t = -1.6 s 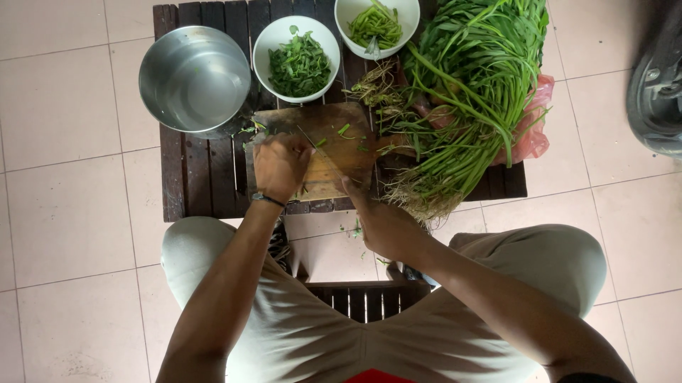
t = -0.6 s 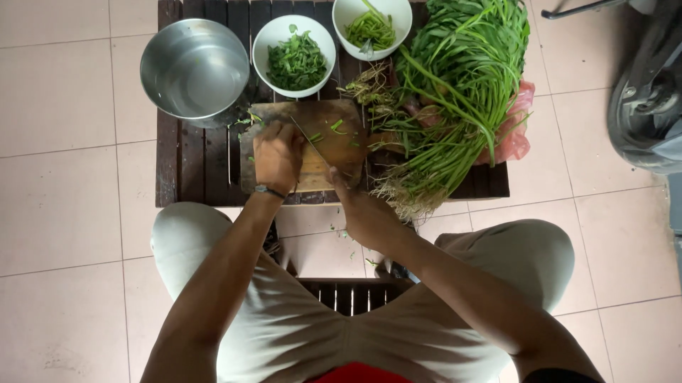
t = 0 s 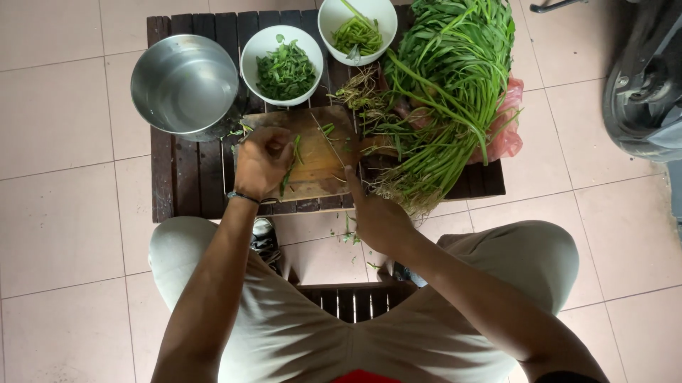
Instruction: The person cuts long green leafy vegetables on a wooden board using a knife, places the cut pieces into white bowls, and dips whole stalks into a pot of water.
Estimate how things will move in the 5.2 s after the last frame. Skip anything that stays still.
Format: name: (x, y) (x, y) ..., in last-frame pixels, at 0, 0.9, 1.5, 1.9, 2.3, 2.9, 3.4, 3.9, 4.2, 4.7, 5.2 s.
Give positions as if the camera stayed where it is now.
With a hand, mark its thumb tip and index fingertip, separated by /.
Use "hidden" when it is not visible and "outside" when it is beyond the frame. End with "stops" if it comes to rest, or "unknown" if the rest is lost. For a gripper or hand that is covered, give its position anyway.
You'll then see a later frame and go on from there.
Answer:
kitchen knife with red handle: (335, 149) (319, 159) (322, 162) (314, 154) (321, 161) (336, 135) (344, 123) (344, 128) stops
handful of short green stem pieces: (327, 130) (327, 130) (327, 130) (327, 130) (327, 130) (327, 130) (330, 132) (316, 134) (312, 133) (304, 131) (295, 129)
left hand: (294, 146)/(288, 137) (301, 149)/(298, 150) (300, 149)/(298, 148) (301, 148)/(299, 147) (297, 148)/(294, 146) (300, 139)/(300, 136) (322, 146)/(328, 121) (323, 146)/(320, 139) (317, 145)/(321, 125) (310, 146)/(311, 140) (295, 137)/(290, 119)
right hand: (362, 222)/(354, 168) (356, 226)/(342, 173) (365, 226)/(345, 179) (352, 216)/(333, 169) (368, 222)/(345, 174) (371, 195)/(363, 151) (371, 184)/(368, 140) stops

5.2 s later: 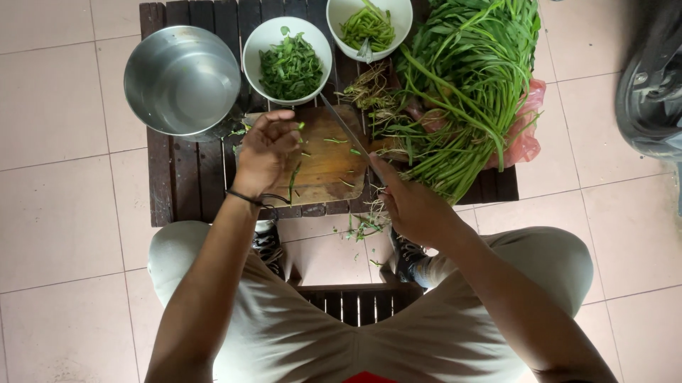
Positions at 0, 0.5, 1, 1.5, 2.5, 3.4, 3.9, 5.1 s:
kitchen knife with red handle: (352, 135) (347, 139) (343, 142) (341, 144) (340, 149) (337, 153) (337, 153) (335, 159)
handful of short green stem pieces: (296, 128) (280, 144) hidden hidden hidden hidden (290, 146) hidden
left hand: (296, 137)/(290, 116) (276, 127)/(281, 130) (302, 149)/(299, 144) (311, 154)/(305, 153) (308, 151)/(299, 150) (305, 149)/(305, 144) (292, 138)/(290, 128) (310, 137)/(296, 158)
right hand: (381, 197)/(377, 149) (381, 200)/(373, 153) (380, 202)/(370, 157) (377, 205)/(368, 157) (378, 207)/(368, 162) (377, 208)/(365, 166) (375, 209)/(365, 167) (374, 212)/(361, 170)

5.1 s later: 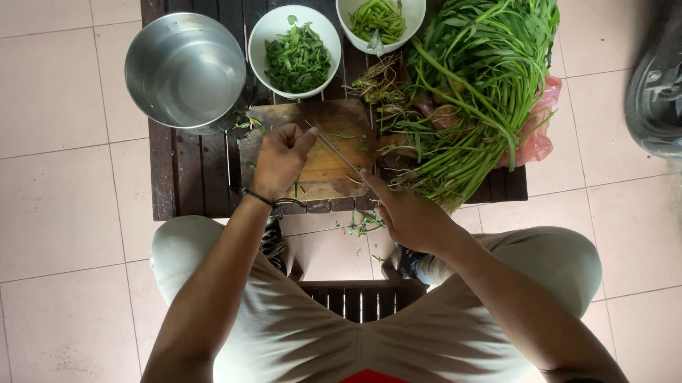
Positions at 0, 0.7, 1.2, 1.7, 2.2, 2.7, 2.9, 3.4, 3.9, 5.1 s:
kitchen knife with red handle: (340, 155) (339, 158) (338, 159) (340, 163) (338, 158) (345, 160) (346, 154) (347, 153) (357, 154) (333, 157)
handful of short green stem pieces: hidden hidden hidden hidden hidden hidden (359, 30) (373, 24) (373, 24) hidden
left hand: (314, 131)/(300, 154) (325, 146)/(309, 164) (326, 146)/(309, 160) (317, 139)/(302, 152) (309, 121)/(293, 134) (340, 62)/(325, 80) outside/(366, 13) outside outside (309, 167)/(301, 162)
right hand: (379, 211)/(367, 167) (377, 211)/(366, 170) (377, 214)/(367, 172) (378, 215)/(365, 172) (380, 215)/(367, 171) (380, 213)/(370, 170) (380, 213)/(372, 168) (385, 211)/(371, 167) (389, 215)/(380, 166) (362, 220)/(357, 175)

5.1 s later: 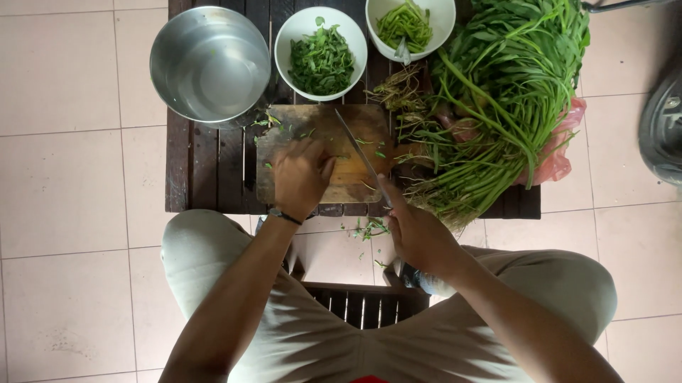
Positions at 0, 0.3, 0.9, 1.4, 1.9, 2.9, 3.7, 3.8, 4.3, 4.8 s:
kitchen knife with red handle: (362, 153) (348, 166) (346, 173) (359, 150) (343, 165) (342, 165) (371, 142) stops
narrow green leaf: hidden hidden hidden (326, 148) (351, 145) (351, 145) (347, 144) (347, 144) (341, 137) (333, 130)
left hand: (334, 161)/(327, 155) (333, 165)/(333, 155) (316, 145)/(313, 146) (318, 143)/(322, 137) (320, 158)/(316, 154) (316, 144)/(313, 145) (340, 158)/(338, 153) (342, 159)/(338, 154) (345, 154)/(355, 141) (339, 152)/(342, 145)
right hand: (386, 220)/(385, 174) (375, 233)/(372, 189) (382, 246)/(366, 194) (379, 218)/(380, 172) (373, 223)/(367, 181) (377, 230)/(370, 186) (389, 208)/(390, 161) stops

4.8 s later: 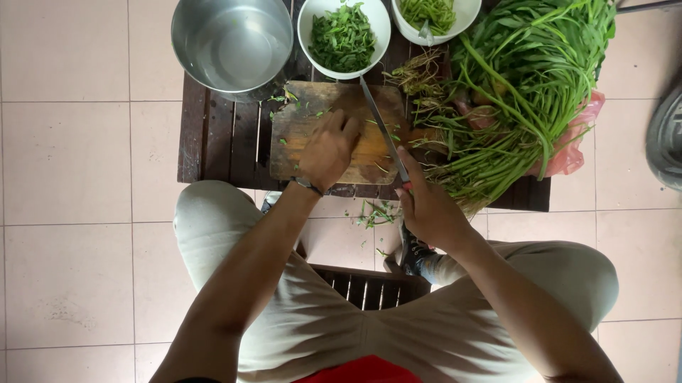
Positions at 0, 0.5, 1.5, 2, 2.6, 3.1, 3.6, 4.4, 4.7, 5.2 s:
kitchen knife with red handle: (386, 132) (390, 123) (399, 111) (409, 109) (422, 102) (413, 115) (376, 144) (362, 140) (360, 139) (353, 123)
long green stalk: hidden hidden hidden outside outside (340, 118) (345, 137) (347, 130) stops
left hand: (351, 136)/(355, 129) (338, 103)/(337, 100) outside unknown
right hand: (398, 195)/(404, 147) (402, 189)/(410, 144) (403, 174)/(417, 126) (415, 173)/(426, 132) (425, 174)/(439, 133) (424, 192)/(437, 145) (392, 208)/(395, 162) (387, 204)/(383, 160) (383, 205)/(381, 161) (371, 192)/(372, 145)

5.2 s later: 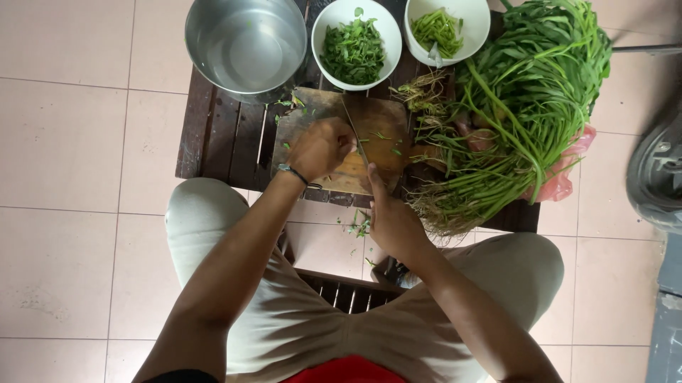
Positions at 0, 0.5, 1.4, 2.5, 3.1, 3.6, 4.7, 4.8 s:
kitchen knife with red handle: (359, 141) (375, 152) (361, 155) (359, 144) (368, 157) (355, 152) (366, 142) (373, 144)
long green stalk: (354, 143) (342, 147) (347, 139) (349, 139) (347, 147) (348, 137) (339, 152) (338, 153)
left hand: (352, 145)/(350, 143) (335, 153)/(330, 146) (341, 134)/(346, 133) (345, 143)/(343, 141) (348, 138)/(341, 134) (338, 131)/(340, 136) (339, 159)/(338, 147) (337, 162)/(330, 150)
right hand: (370, 209)/(375, 164) (383, 212)/(392, 169) (384, 222)/(384, 176) (373, 207)/(378, 165) (379, 219)/(387, 174) (374, 212)/(374, 168) (375, 206)/(385, 162) (381, 208)/(392, 163)

